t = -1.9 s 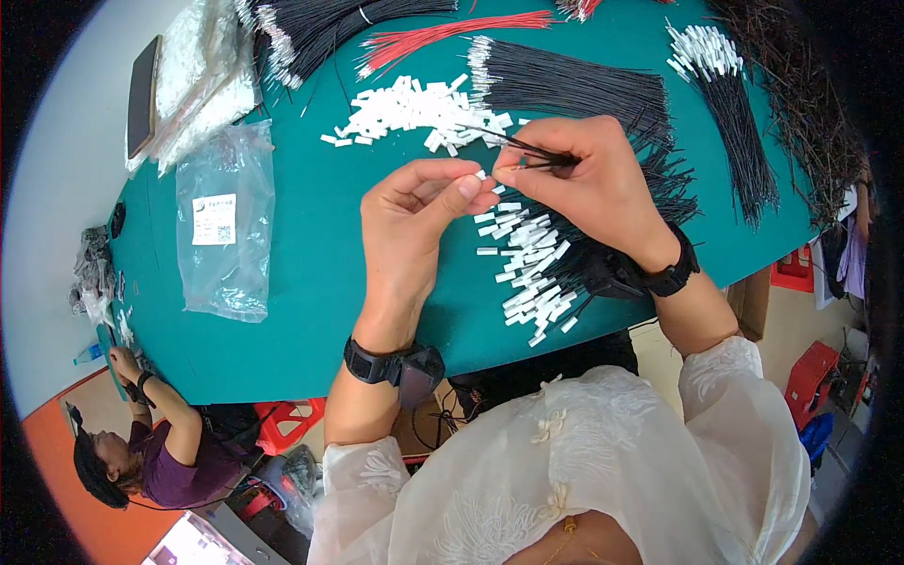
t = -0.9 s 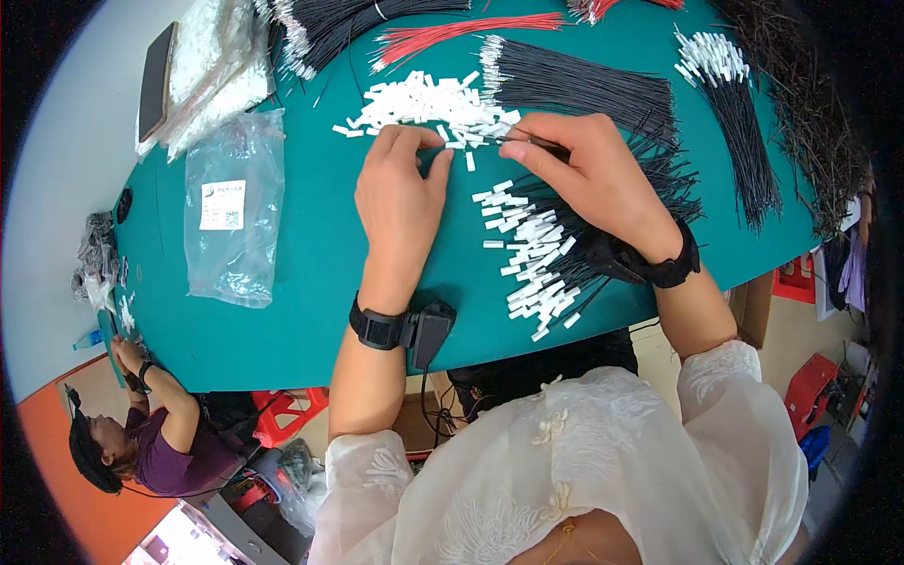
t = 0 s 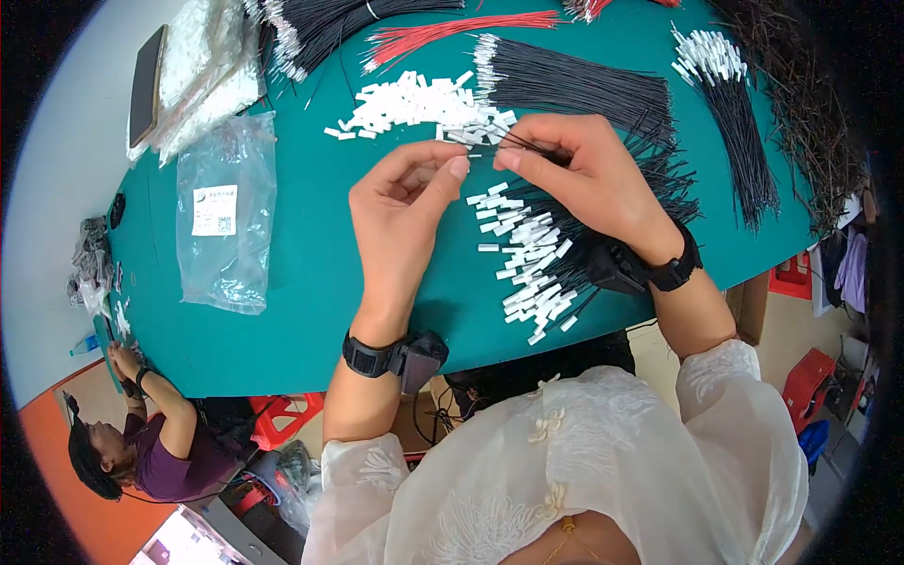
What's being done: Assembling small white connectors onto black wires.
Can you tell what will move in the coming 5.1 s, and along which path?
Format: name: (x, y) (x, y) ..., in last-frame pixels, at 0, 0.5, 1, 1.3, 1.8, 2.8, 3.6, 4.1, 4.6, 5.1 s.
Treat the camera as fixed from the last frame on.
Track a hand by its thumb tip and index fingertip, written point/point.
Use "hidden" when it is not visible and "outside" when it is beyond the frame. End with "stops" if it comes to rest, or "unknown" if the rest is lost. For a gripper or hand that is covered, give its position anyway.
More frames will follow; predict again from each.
small bunch of black wires: (545, 151) (548, 152) (552, 154) (556, 153) (569, 145) (568, 151) stops
left hand: (462, 163)/(458, 147) (465, 168)/(461, 158) (465, 170)/(462, 160) (466, 171)/(465, 160) (459, 166)/(450, 135) (435, 160)/(439, 155) (446, 164)/(442, 148) (446, 167)/(437, 147) stops
right hand: (506, 162)/(512, 161) (504, 167)/(516, 164) (508, 167)/(515, 164) (509, 168)/(512, 159) (522, 155)/(522, 148) (526, 162)/(519, 151) stops

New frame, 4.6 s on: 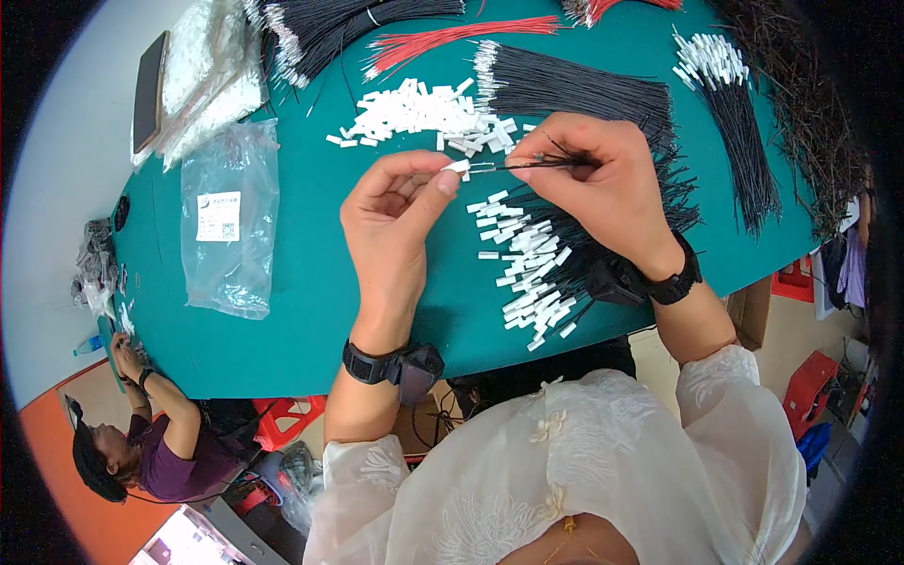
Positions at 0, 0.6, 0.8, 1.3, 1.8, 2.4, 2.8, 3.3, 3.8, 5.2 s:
small bunch of black wires: (572, 160) (570, 161) (569, 161) (564, 166) (563, 166) (560, 174) (549, 164) (529, 143) (548, 162) (564, 154)
small white connector: (458, 167) (459, 168) (458, 169) (475, 177) (476, 178) (481, 182) (481, 180) hidden hidden hidden
small white connector: (466, 177) (466, 177) (466, 177) (466, 177) (466, 177) (466, 177) (466, 177) (466, 177) (457, 159) hidden
left hand: (449, 178)/(438, 156) (451, 180)/(437, 159) (453, 180)/(441, 158) (466, 188)/(455, 171) (468, 189)/(457, 177) (474, 194)/(464, 180) (477, 189)/(469, 179) (467, 185)/(458, 164) (458, 171)/(457, 152) (467, 179)/(466, 165)
right hand: (529, 171)/(519, 159) (529, 172)/(522, 161) (529, 172)/(522, 161) (529, 178)/(517, 166) (527, 180)/(515, 168) (524, 186)/(515, 174) (536, 173)/(533, 163) (531, 162)/(538, 152) (514, 167)/(515, 167) (511, 174)/(510, 165)

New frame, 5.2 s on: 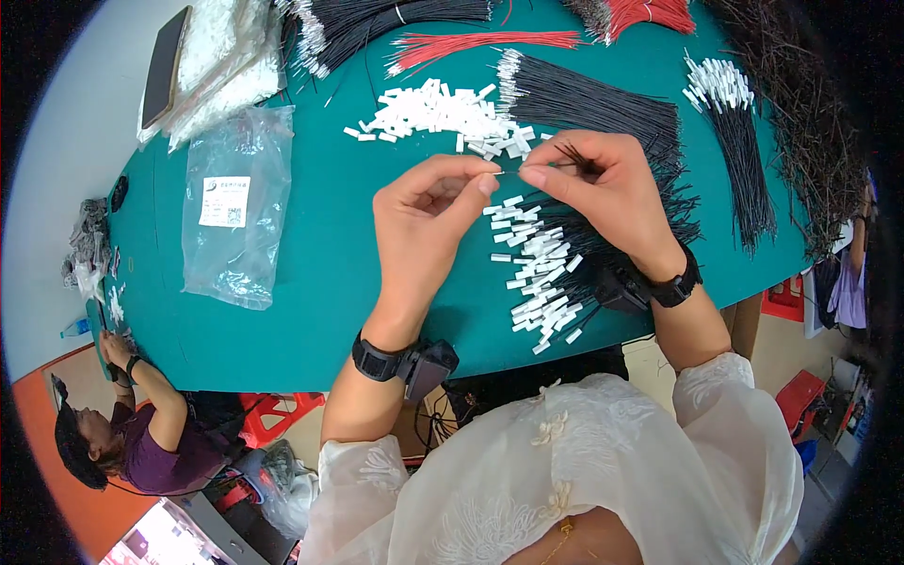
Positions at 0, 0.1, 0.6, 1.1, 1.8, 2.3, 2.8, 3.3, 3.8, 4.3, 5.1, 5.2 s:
small white connector: hidden hidden (503, 178) (491, 169) (485, 170) (496, 174) (489, 172) (490, 173) (497, 177) stops

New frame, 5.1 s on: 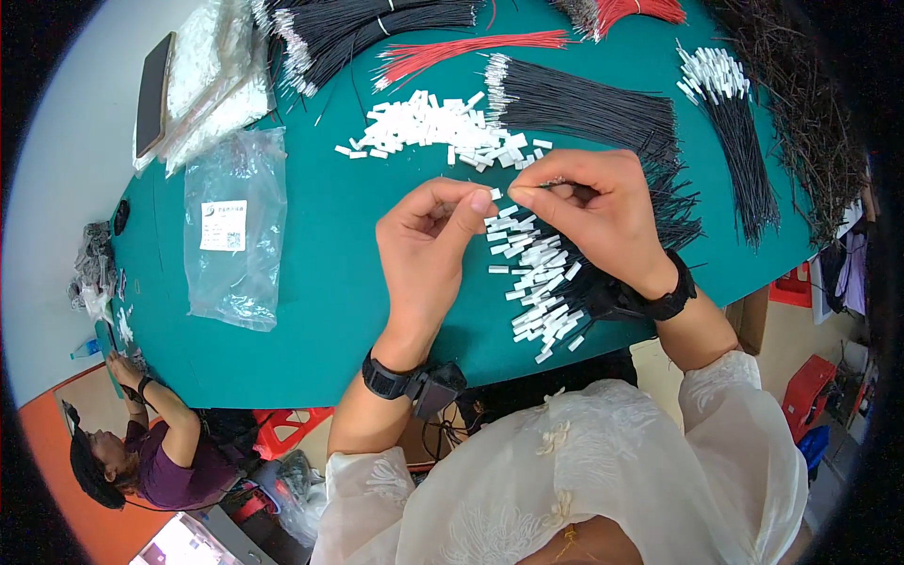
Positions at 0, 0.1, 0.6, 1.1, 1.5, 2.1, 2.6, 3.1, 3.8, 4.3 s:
small bunch of black wires: (575, 188) (575, 188) (574, 189) (582, 121) (550, 166) (563, 169) (576, 174) stops
small white connector: (494, 194) (495, 193) (496, 194) (512, 210) hidden hidden hidden hidden hidden hidden
left hand: (486, 193)/(486, 193) (486, 193)/(486, 193) (485, 192)/(488, 196) (497, 210)/(492, 202) (456, 178)/(448, 153) (456, 175)/(453, 165) (457, 181)/(463, 168) (454, 182)/(459, 170) (456, 185)/(449, 163) (461, 191)/(451, 167)
right hand: (523, 199)/(525, 188) (522, 199)/(524, 189) (527, 198)/(526, 190) (584, 138)/(599, 135) (530, 170)/(535, 163) (522, 179)/(523, 174) (528, 184)/(523, 171) stops

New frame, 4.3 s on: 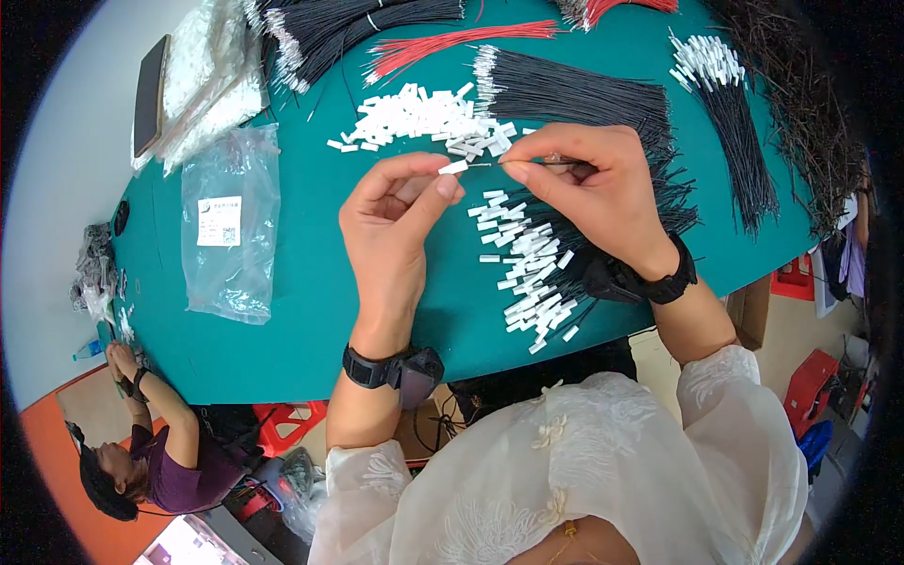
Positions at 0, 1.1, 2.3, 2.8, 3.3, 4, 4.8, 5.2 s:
small bunch of black wires: (568, 162) (564, 178) (563, 171) (565, 170) (560, 173) (537, 162) (534, 159) (540, 163)
small white connector: (453, 168) (471, 181) (477, 183) (479, 182) (479, 183) (485, 188) hidden hidden
left hand: (448, 181)/(437, 157) (462, 193)/(451, 174) (471, 194)/(464, 180) (472, 192)/(465, 179) (472, 193)/(465, 180) (483, 199)/(471, 185) (398, 168)/(375, 132) (391, 170)/(380, 166)
right hand: (521, 172)/(514, 158) (515, 183)/(511, 171) (520, 182)/(514, 172) (520, 180)/(516, 170) (518, 182)/(514, 171) (543, 174)/(546, 163) (531, 175)/(543, 172) (521, 174)/(525, 179)

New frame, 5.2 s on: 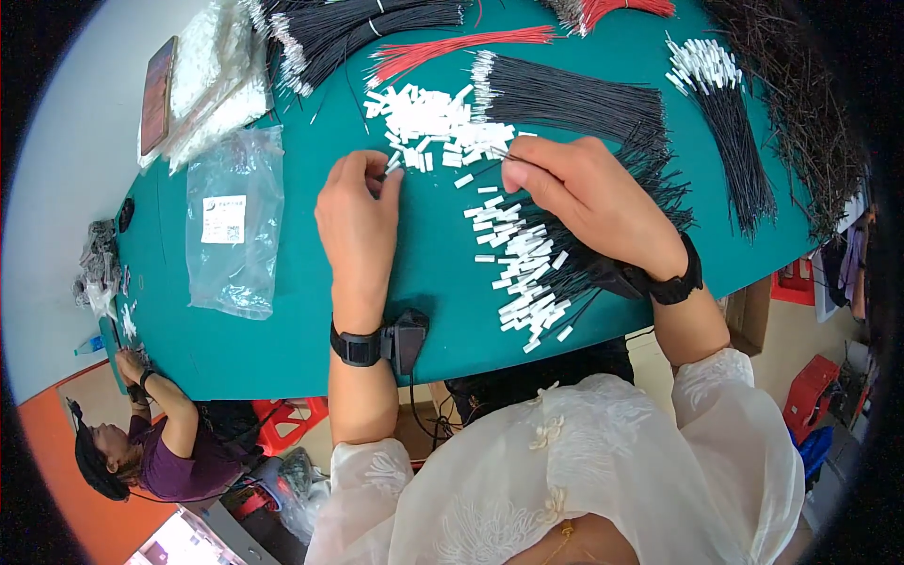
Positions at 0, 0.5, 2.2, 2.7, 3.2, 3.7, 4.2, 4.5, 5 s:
small bunch of black wires: (534, 165) (536, 177) (561, 158) (562, 159) (553, 169) (541, 177) (540, 173) (540, 176) (530, 137)
small white connector: (391, 167) (435, 163) (453, 170) (457, 174) (467, 180) (480, 186) (478, 187) (480, 187) (492, 193)
left hand: (392, 172)/(381, 168) (426, 169)/(425, 159) (464, 186)/(457, 168) (456, 184)/(451, 159) (461, 189)/(459, 168) (474, 194)/(470, 177) (474, 193)/(473, 179) (473, 193)/(472, 176) (485, 202)/(482, 182)
right hand: (515, 176)/(520, 180) (500, 180)/(506, 204) (515, 179)/(509, 164) (517, 178)/(512, 160) (515, 182)/(510, 162) (509, 187)/(504, 173) (509, 187)/(505, 174) (507, 188)/(502, 175) (533, 153)/(534, 141)

